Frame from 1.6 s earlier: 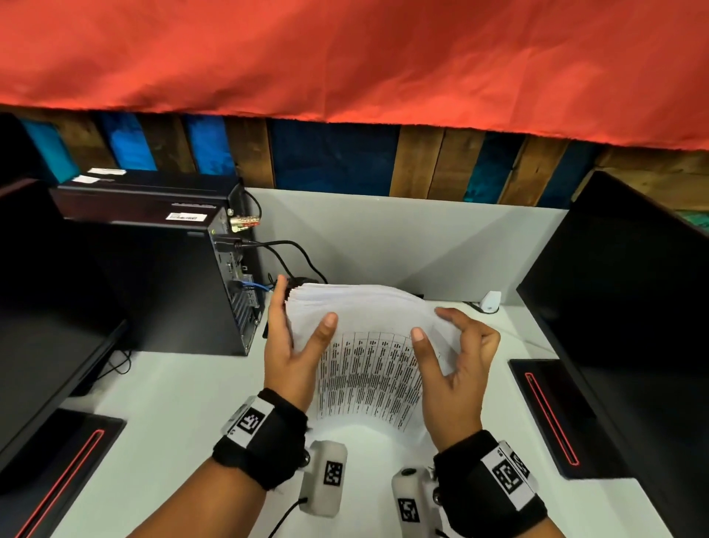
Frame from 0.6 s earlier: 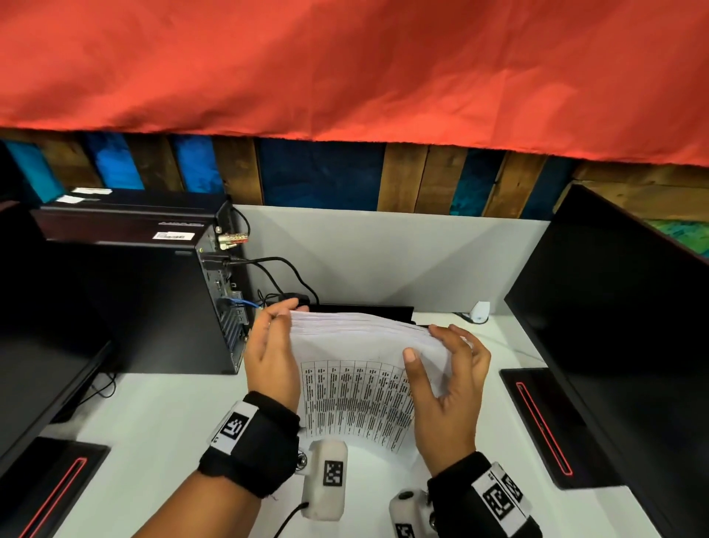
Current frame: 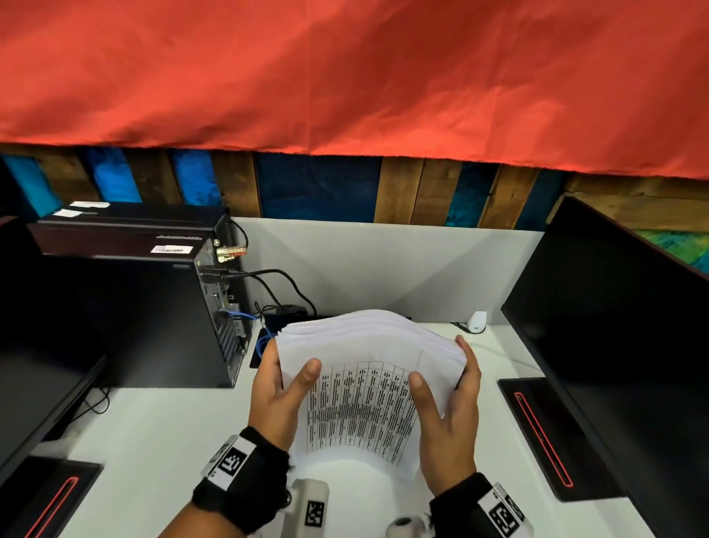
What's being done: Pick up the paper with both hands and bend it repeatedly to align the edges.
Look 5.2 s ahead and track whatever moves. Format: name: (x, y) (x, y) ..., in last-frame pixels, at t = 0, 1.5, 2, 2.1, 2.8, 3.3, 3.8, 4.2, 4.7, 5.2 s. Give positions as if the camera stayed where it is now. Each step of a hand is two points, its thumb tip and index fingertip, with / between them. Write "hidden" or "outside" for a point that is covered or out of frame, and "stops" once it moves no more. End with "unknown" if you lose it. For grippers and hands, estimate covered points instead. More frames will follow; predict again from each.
stack of printed white paper: (366, 392) (354, 389) (362, 393) (359, 397) (359, 405) (354, 413) (355, 423) (350, 403) (353, 403) (358, 402)
left hand: (319, 361)/(309, 331) (305, 325)/(303, 323) (329, 381)/(316, 348) (327, 375)/(316, 343) (304, 349)/(293, 327) (323, 352)/(302, 345) (335, 415)/(317, 378) (331, 395)/(303, 344) (304, 326)/(293, 308) (330, 398)/(318, 367)
right hand: (414, 378)/(454, 334) (399, 370)/(429, 328) (396, 385)/(407, 354) (396, 380)/(407, 350) (400, 381)/(457, 335) (397, 371)/(429, 321) (385, 419)/(398, 382) (387, 397)/(397, 366) (390, 375)/(409, 337) (392, 396)/(400, 373)

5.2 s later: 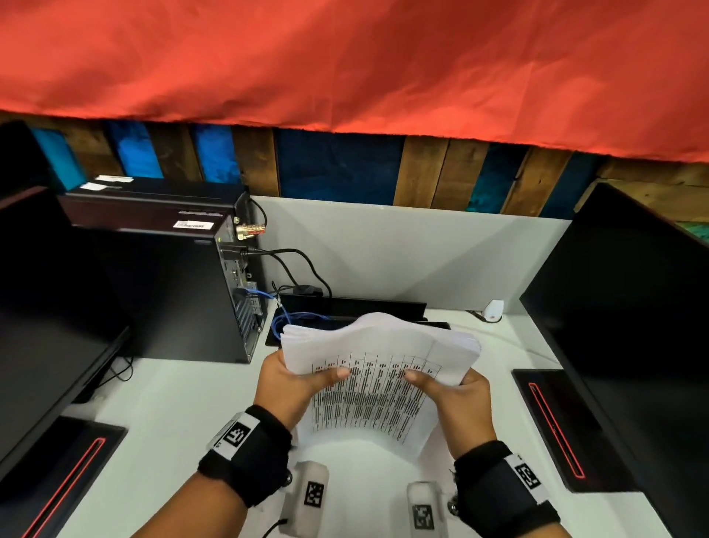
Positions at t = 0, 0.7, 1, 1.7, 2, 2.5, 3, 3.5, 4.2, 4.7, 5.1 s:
stack of printed white paper: (373, 383) (375, 375) (374, 399) (368, 360) (362, 383) (360, 397) (360, 398) (360, 394) (362, 389) stops
left hand: (346, 377)/(335, 346) (353, 362)/(353, 315) (323, 369)/(328, 347) (300, 378)/(291, 355) (289, 384)/(278, 368) (267, 354)/(270, 350) (281, 357)/(271, 347) (283, 364)/(275, 346) (290, 390)/(287, 369) (283, 380)/(280, 360) (292, 380)/(282, 359)
right hand: (407, 378)/(416, 357) (421, 366)/(411, 357) (413, 388)/(433, 369) (425, 397)/(436, 386) (433, 394)/(440, 377) (435, 397)/(445, 367) (430, 403)/(427, 381) (423, 403)/(436, 372) (433, 393)/(443, 377) (437, 391)/(444, 372) (434, 388)/(446, 369)

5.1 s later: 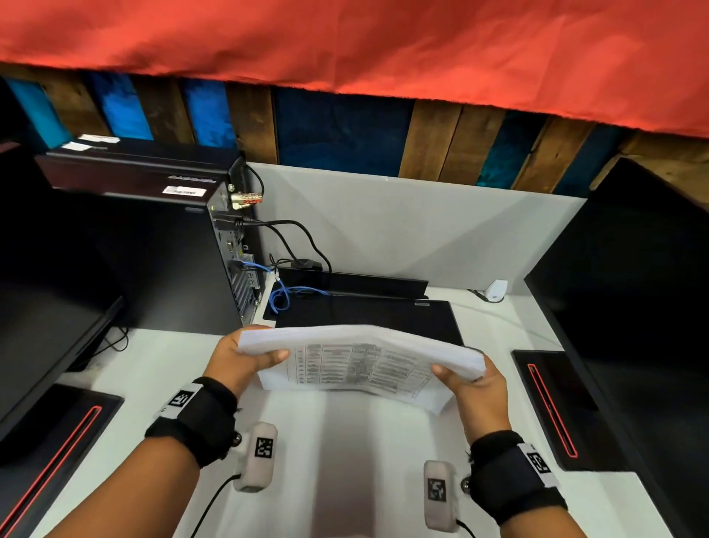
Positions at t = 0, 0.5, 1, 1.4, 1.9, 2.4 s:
stack of printed white paper: (360, 362) (364, 367) (362, 378) (379, 389) (460, 445) (481, 468)
left hand: (289, 355)/(279, 334) (291, 354)/(286, 333) (296, 358)/(294, 339) (333, 336)/(327, 309) (406, 427)/(408, 429) (422, 446)/(425, 426)
right hand: (433, 368)/(447, 349) (441, 368)/(451, 358) (432, 369)/(439, 358) (431, 357)/(424, 350) (512, 430)/(512, 430) (526, 448)/(541, 444)

